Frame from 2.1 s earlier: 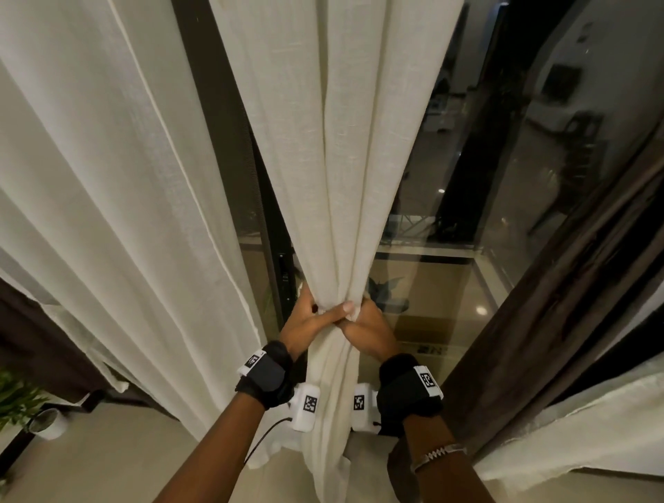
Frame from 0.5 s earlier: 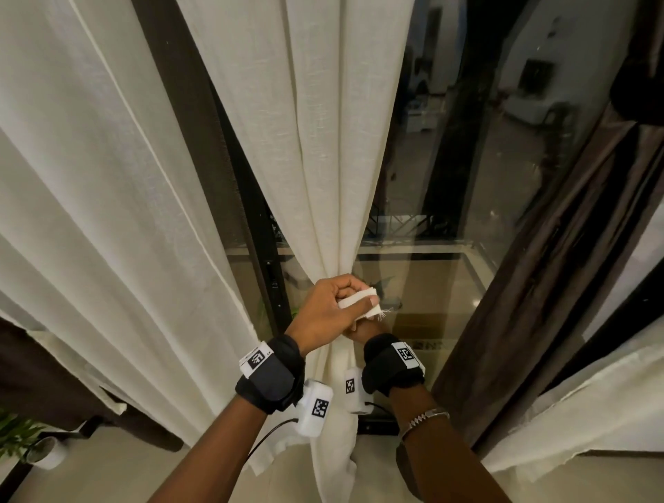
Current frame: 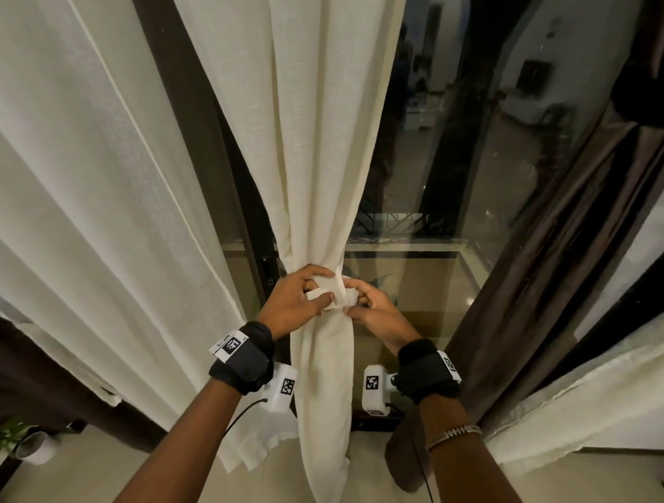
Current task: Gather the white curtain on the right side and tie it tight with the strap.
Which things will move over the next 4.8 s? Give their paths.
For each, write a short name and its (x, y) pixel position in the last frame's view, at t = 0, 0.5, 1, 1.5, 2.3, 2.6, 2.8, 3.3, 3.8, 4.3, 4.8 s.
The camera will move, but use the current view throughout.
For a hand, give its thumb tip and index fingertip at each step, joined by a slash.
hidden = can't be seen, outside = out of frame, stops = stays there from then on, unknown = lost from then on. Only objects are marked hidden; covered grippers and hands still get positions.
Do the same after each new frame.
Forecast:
white sheer curtain: (316, 207) (316, 211) (313, 219) (307, 216) (303, 201) (85, 253) stops
white sheer curtain: (114, 233) (114, 233) (114, 233) (114, 233) (114, 233) (114, 233) (114, 233) outside outside outside outside
white fabric strap: (332, 294) (334, 294) (328, 295) (321, 312) stops
left hand: (333, 295)/(332, 274) (338, 296)/(337, 269) (326, 278)/(334, 268) (296, 248)/(297, 276) (269, 243)/(275, 244) (197, 273)/(187, 269) (133, 270)/(89, 269) (155, 278)/(155, 266) (85, 266)/(51, 252) (46, 267)/(25, 259) (88, 271)/(92, 265)
right hand: (340, 310)/(337, 283) (345, 298)/(343, 283) (325, 312)/(327, 287) (331, 305)/(334, 296) (385, 200)/(392, 205) (208, 248)/(224, 260) (153, 259)/(215, 203) (117, 250)/(150, 231) (144, 235)/(166, 223) (149, 237)/(167, 233) (50, 256)/(81, 239)

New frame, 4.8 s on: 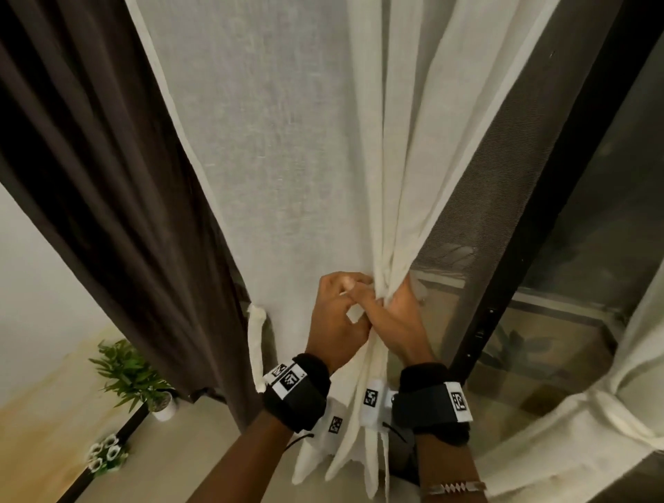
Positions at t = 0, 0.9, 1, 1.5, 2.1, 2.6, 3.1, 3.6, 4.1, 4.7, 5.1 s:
white sheer curtain: (337, 207) (359, 214) (358, 222) (361, 239) (351, 268) (336, 262) (340, 258) (371, 255) (373, 246) (373, 249) (363, 252)
white fabric strap: (256, 345) hidden hidden hidden (414, 394) (354, 372) (349, 350) (323, 310) (326, 290) (360, 336) (358, 349)
left hand: (375, 302)/(376, 294) (366, 289)/(368, 262) (372, 296)/(370, 271) (355, 284)/(356, 280) (351, 342)/(351, 330) (350, 355)/(345, 343) (350, 319)/(330, 310) (293, 302)/(294, 290) (299, 263)/(292, 235) (362, 340)/(363, 327) (362, 365)/(360, 341)
right hand: (355, 281)/(372, 265) (348, 301)/(347, 276) (331, 316)/(327, 287) (301, 395)/(328, 384) (396, 394)/(381, 390) (340, 333)/(347, 313) (336, 366)/(333, 351) (369, 342)/(363, 343) (364, 332)/(357, 338) (366, 339)/(364, 344) (359, 349)/(374, 355)

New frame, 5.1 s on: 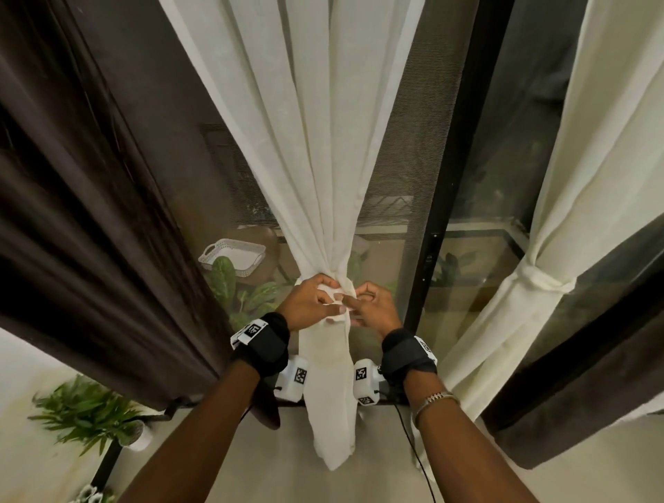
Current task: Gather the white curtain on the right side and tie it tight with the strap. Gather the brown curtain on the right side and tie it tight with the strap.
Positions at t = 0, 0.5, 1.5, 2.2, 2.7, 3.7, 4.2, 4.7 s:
white sheer curtain: (320, 207) (314, 207) (307, 205) (306, 192) (309, 202) hidden hidden hidden
dark brown curtain: (104, 249) (104, 249) (104, 249) (104, 249) (104, 249) outside outside outside
white fabric strap: (336, 299) (333, 298) (330, 295) (320, 300) hidden hidden hidden hidden
left hand: (346, 310)/(337, 291) (335, 308)/(332, 291) (331, 300)/(332, 275) (262, 221)/(258, 237) (238, 279)/(238, 279) (86, 248)/(75, 240) (24, 223)/outside (42, 243)/(44, 229)
right hand: (338, 298)/(353, 298) (341, 300)/(335, 301) (346, 312)/(328, 314) (368, 198)/(374, 205) (285, 278)/(287, 296) (113, 217)/(149, 202) (79, 207)/(110, 190) outside/(44, 193)

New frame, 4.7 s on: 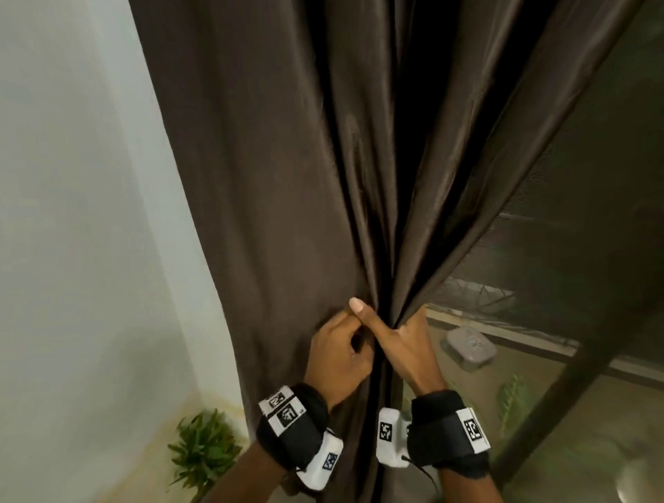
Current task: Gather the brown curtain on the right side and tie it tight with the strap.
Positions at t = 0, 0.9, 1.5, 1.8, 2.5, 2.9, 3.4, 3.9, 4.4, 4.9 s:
dark brown curtain: (348, 228) (316, 229) (304, 242) (317, 257) (323, 275) (311, 270) (315, 267) (320, 274) (307, 272) (314, 276)
brown strap with white tips: hidden hidden hidden hidden hidden hidden hidden hidden (332, 372) (362, 359)
left hand: (370, 333)/(379, 319) (351, 310)/(342, 273) (341, 281)/(339, 291) (339, 289)/(339, 310) (342, 313)/(345, 317) (327, 303)/(342, 307) (325, 309)/(347, 302) (325, 321)/(328, 304) (312, 324)/(305, 318) (324, 334)/(327, 340)
right hand: (358, 299)/(381, 278) (333, 320)/(340, 294) (336, 342)/(337, 325) (325, 360)/(330, 321) (297, 377)/(301, 361) (303, 374)/(306, 369) (336, 342)/(342, 341) (367, 331)/(367, 334) (319, 383)/(323, 358) (350, 365)/(355, 358)

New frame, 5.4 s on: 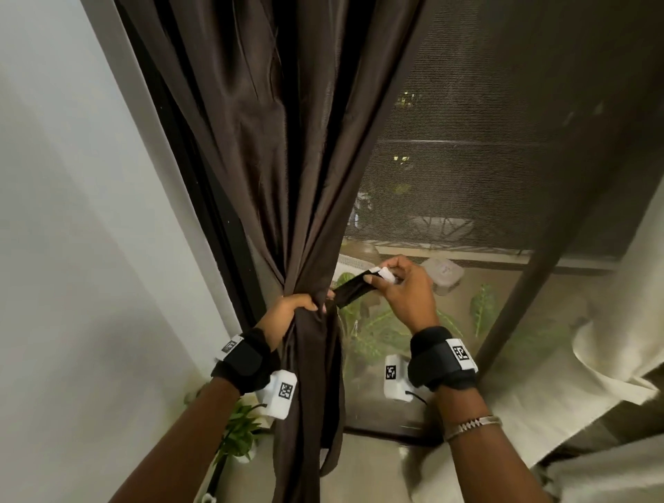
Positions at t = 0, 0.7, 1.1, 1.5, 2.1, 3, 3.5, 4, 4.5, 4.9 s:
dark brown curtain: (299, 223) (315, 225) (317, 226) (315, 228) (315, 233) (324, 232) (339, 237) (327, 237) (327, 226) (339, 222)
brown strap with white tips: (356, 286) (358, 291) (359, 291) (358, 288) (357, 301) hidden hidden hidden hidden hidden
left hand: (318, 307)/(327, 311) (335, 319)/(339, 311) (332, 315)/(328, 302) (332, 311)/(330, 296) (334, 323)/(334, 305) (306, 309)/(278, 326) (309, 298)/(287, 319) (319, 301)/(295, 305) (320, 305)/(299, 321) (356, 310)/(330, 327)
right hand: (368, 276)/(380, 272) (360, 290)/(368, 284) (358, 291)/(365, 286) (360, 286)/(368, 283) (355, 299)/(356, 290) (341, 284)/(356, 300) (370, 329)/(359, 320) (347, 314)/(344, 308) (363, 262)/(371, 280) (343, 271)/(361, 295)

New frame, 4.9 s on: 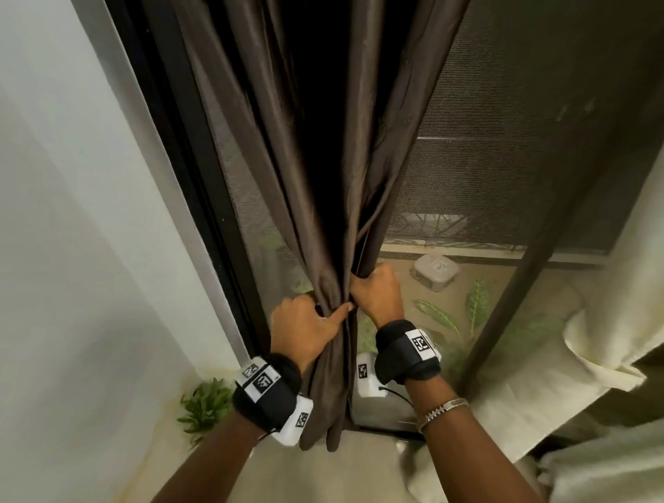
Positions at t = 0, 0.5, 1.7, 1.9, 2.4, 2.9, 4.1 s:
dark brown curtain: (334, 218) (346, 219) (329, 211) (324, 209) (328, 209) (328, 206) (316, 136)
brown strap with white tips: hidden hidden (346, 297) (347, 299) (338, 291) (337, 291) (322, 293)
left hand: (352, 305)/(326, 322) (347, 279)/(327, 298) (341, 308)/(342, 292) (345, 296)/(355, 291) (334, 288)/(341, 283) (329, 285)/(337, 272) (208, 111)/(192, 122)
right hand: (338, 266)/(356, 290) (364, 288)/(393, 306) (346, 302)/(348, 290) (342, 302)/(349, 286) (347, 293)/(347, 284) (335, 302)/(334, 283) (428, 59)/(437, 116)

